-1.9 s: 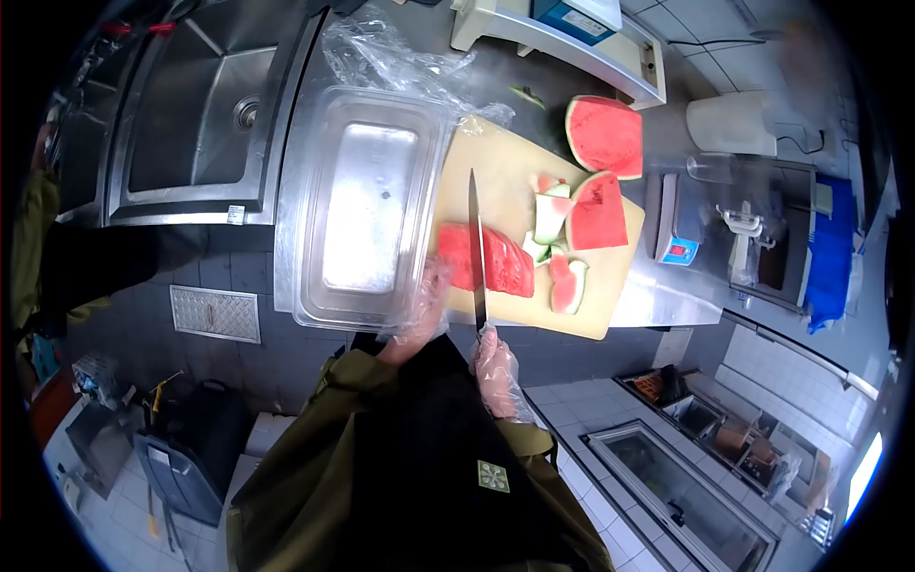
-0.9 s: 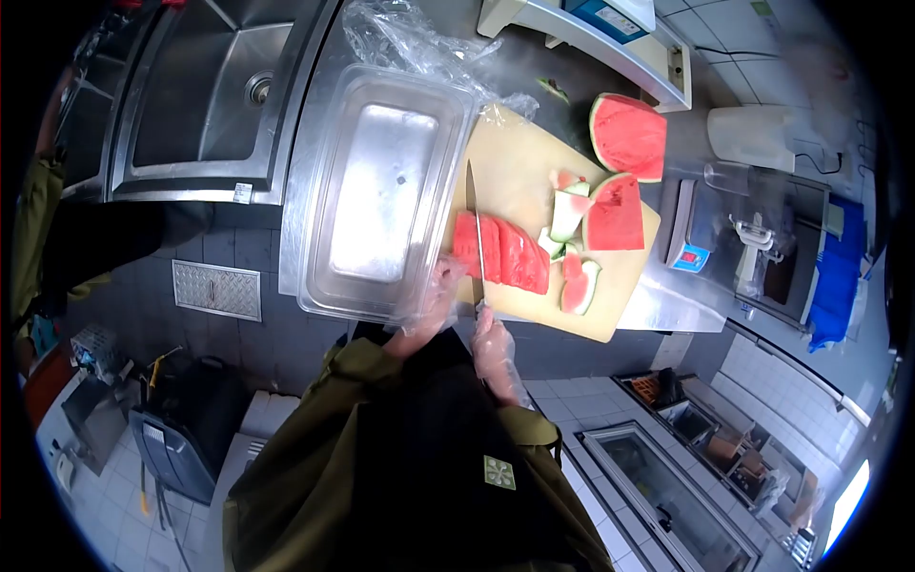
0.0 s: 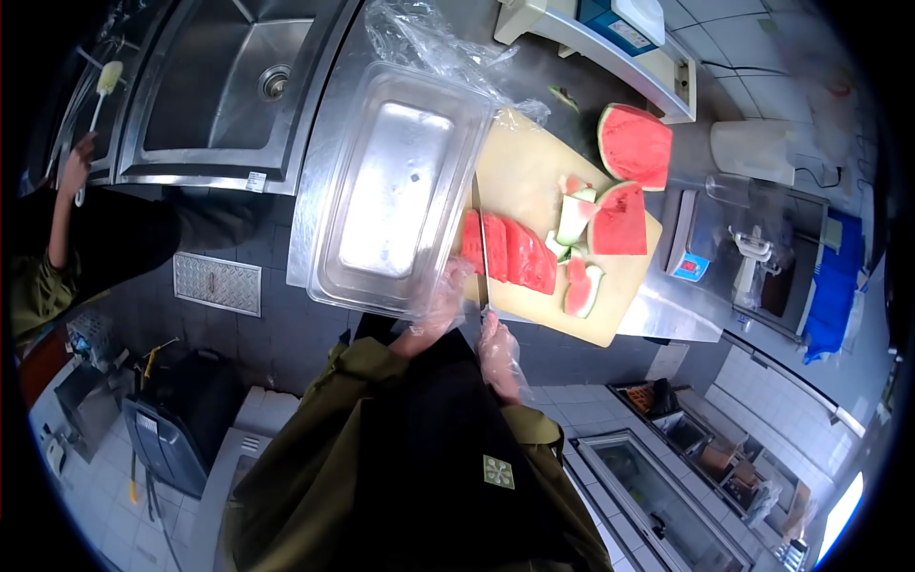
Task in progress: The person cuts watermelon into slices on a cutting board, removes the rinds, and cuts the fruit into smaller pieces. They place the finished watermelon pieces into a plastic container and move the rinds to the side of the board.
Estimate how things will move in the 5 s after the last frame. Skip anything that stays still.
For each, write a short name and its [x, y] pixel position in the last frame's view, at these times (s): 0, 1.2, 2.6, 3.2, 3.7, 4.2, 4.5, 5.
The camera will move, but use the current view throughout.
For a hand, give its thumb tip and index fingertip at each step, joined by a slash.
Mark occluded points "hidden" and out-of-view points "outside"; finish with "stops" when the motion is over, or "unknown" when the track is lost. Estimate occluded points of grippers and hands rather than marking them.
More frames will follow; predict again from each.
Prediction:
large kitchen knife: [483, 255] [541, 268] [541, 267] [544, 269] [544, 270] [571, 289] [617, 289] [570, 232]
left hand: [465, 272]/[467, 269] [471, 300]/[462, 284] [511, 237]/[510, 214] [504, 225]/[500, 207] [516, 243]/[507, 213] [544, 277]/[542, 258] [544, 273]/[539, 256] [539, 283]/[529, 247]
right hand: [493, 316]/[486, 337] [598, 297]/[606, 292] [577, 284]/[578, 276] [585, 293]/[590, 295] [569, 291]/[585, 296] [593, 315]/[603, 317] [625, 347]/[620, 354] [575, 278]/[586, 271]

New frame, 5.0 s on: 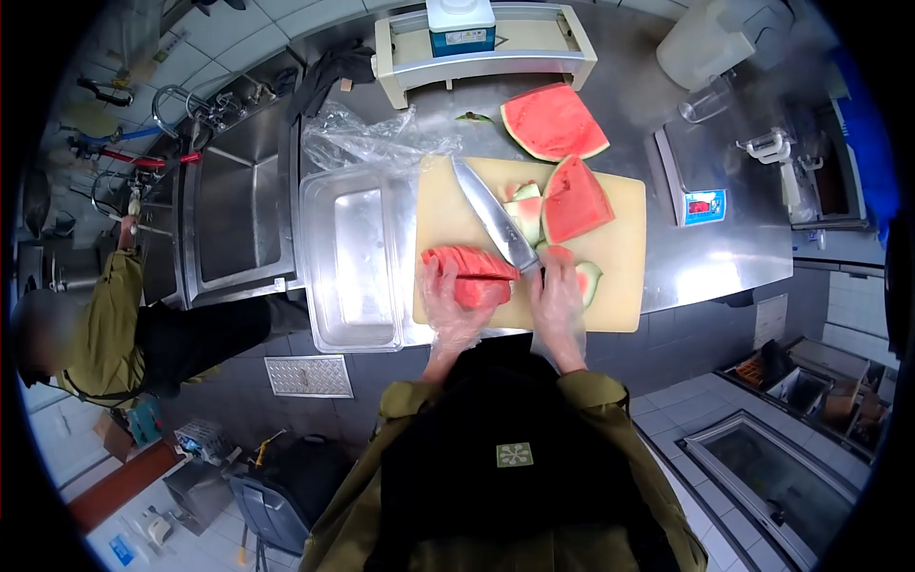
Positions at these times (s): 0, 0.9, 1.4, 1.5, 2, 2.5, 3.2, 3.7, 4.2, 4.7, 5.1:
peeled watermelon slices: [475, 293] [479, 302] [463, 325] [419, 326] [352, 288] [360, 281] stops
peeled watermelon slices: [470, 262] [470, 262] [470, 262] [470, 262] [470, 262] [474, 262] [478, 260] [448, 223] [372, 302] [371, 305] [357, 301]
left hand: [490, 290]/[453, 262] [457, 298]/[453, 288] [440, 320]/[433, 311] [408, 323]/[404, 314] [324, 297]/[326, 293] [470, 266]/[451, 230] [482, 275]/[465, 236] [444, 241]/[410, 208] [352, 304]/[339, 304] [361, 265]/[351, 254] [296, 311]/[291, 301]
right hand: [531, 272]/[544, 262] [491, 292]/[507, 283] [459, 328]/[488, 299] [412, 323]/[438, 284] [351, 295]/[340, 266] [476, 276]/[481, 236] [470, 275]/[483, 238] [437, 240]/[434, 207] [357, 279]/[353, 268] [492, 249]/[485, 234] [495, 281]/[481, 263]

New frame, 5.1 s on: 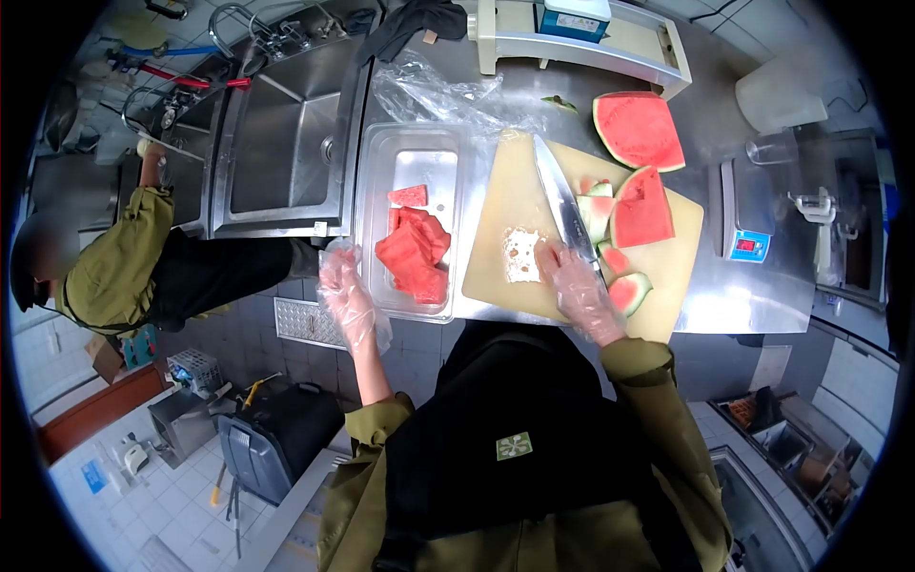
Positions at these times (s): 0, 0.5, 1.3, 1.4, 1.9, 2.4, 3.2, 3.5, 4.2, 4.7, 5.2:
large kitchen knife: [572, 225] [572, 225] [579, 233] [589, 239] [705, 201] [728, 220] [605, 222] [619, 209] [648, 241] [608, 309] [597, 306]
small watermelon wedge: [640, 209] [640, 209] [640, 209] [640, 209] [644, 214] [664, 234] [545, 267] [543, 270] [553, 257] [539, 254] [545, 255]
rounded watermelon rind piece: [628, 293] [628, 293] [628, 293] [628, 293] [628, 293] [628, 293] [628, 293] [652, 275] [648, 253] stops
pale watermelon rind scraps: [595, 210] [595, 210] [595, 210] [595, 210] [595, 210] [595, 210] [595, 210] [622, 193] [604, 201] stops
left hand: [343, 262]/[338, 251] [360, 284]/[355, 268] [547, 234]/[542, 211] [535, 215]/[528, 196] [669, 180]/[642, 186] [694, 207]/[663, 187] [556, 294]/[560, 268] [555, 297]/[554, 269] [563, 280]/[545, 223] [497, 276]/[491, 253] [532, 275]/[523, 250]
right hand: [559, 272]/[548, 251] [477, 273]/[481, 257] [598, 288]/[602, 274] [603, 290]/[610, 275] [669, 236]/[664, 239] [667, 270]/[668, 257] [586, 279]/[585, 259] [613, 273]/[613, 246] [628, 312]/[631, 301] [596, 351]/[613, 356] [583, 346]/[599, 356]

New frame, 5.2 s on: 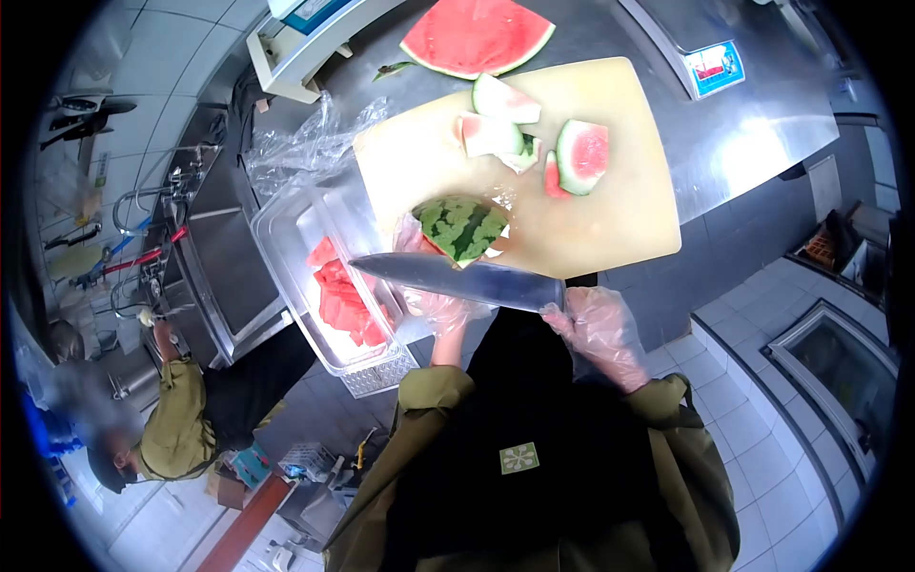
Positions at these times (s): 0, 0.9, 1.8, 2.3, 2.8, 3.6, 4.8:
large kitchen knife: [486, 285] [453, 251] [506, 270] [504, 250] [474, 218] [519, 202] [557, 204]
left hand: [444, 267]/[423, 247] [462, 283]/[415, 265] [444, 256]/[407, 248] [452, 254]/[416, 239] [479, 243]/[433, 230] [480, 249]/[432, 234] [480, 265]/[453, 230]
right hand: [543, 316]/[577, 314] [504, 300]/[527, 302] [535, 314]/[553, 318] [540, 289]/[553, 282] [527, 262]/[545, 266] [550, 229]/[577, 257] [605, 236]/[628, 279]

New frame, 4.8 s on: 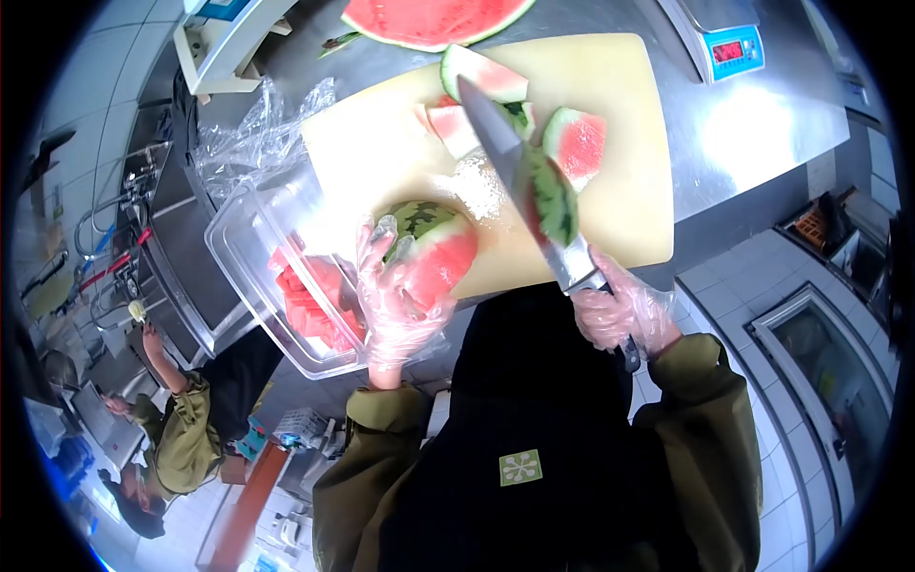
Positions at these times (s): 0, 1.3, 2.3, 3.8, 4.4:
large kitchen knife: [536, 207] [446, 285] [439, 257] [497, 191] [425, 288]
narrow watermelon rind strip: [552, 197] [634, 148] stops
wide watermelon rind strip: hidden hidden hidden [525, 138] [504, 154]
left hand: [447, 284]/[412, 256] [437, 280]/[400, 272] [441, 281]/[398, 276] [435, 269]/[383, 261] [410, 288]/[385, 273]
right hand: [591, 247]/[614, 301] [509, 325]/[542, 310] [485, 283]/[507, 287] [551, 233]/[546, 274] [496, 315]/[516, 285]

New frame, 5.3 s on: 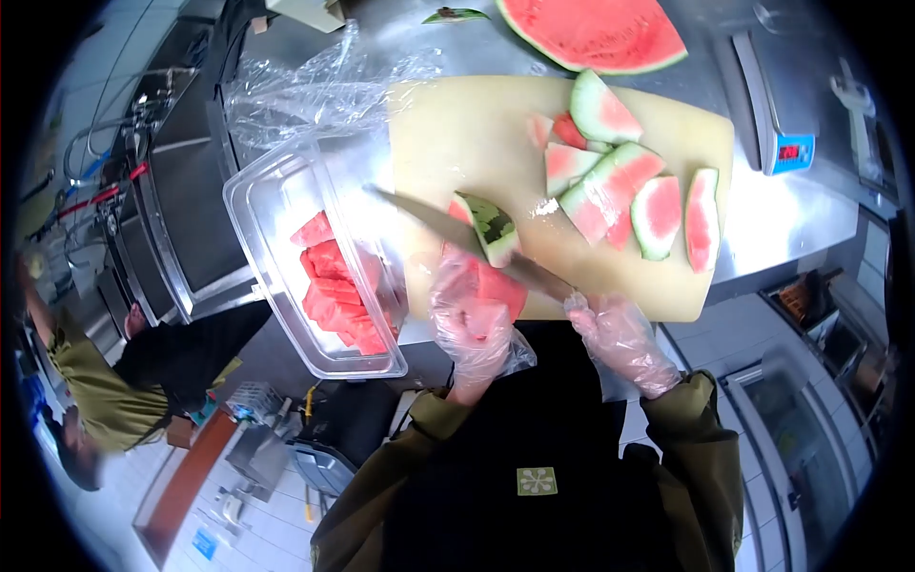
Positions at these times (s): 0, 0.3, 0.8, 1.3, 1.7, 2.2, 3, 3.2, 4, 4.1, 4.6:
large kitchen knife: [500, 259] [516, 236] [560, 213] [551, 180] [499, 182] [569, 207] [505, 251] [509, 249] [523, 232] [519, 229] [580, 218]
small watermelon wedge: [480, 269] [474, 266] [461, 262] [455, 264] [457, 265] [463, 264] [494, 264] [497, 260] [493, 261] [490, 261] [490, 279]
curved watermelon rind piece: [489, 229] [487, 219] [505, 210] [522, 201] [534, 195] [568, 165] stops
left hand: [495, 303]/[460, 274] [506, 298]/[476, 265] [505, 302]/[474, 270] [510, 305]/[463, 275] [512, 302]/[460, 277] [501, 294]/[478, 279] [502, 302]/[469, 269] [502, 297]/[468, 264] [516, 286]/[482, 242] [516, 287]/[483, 244] [482, 302]/[468, 271]
right hand: [568, 307]/[582, 309] [581, 287]/[591, 303] [598, 298]/[602, 314] [589, 285]/[598, 281] [551, 271]/[551, 242] [593, 273]/[585, 304] [562, 310]/[555, 319] [564, 309]/[557, 315] [606, 256]/[647, 274] [602, 255]/[646, 270] [641, 275]/[665, 307]

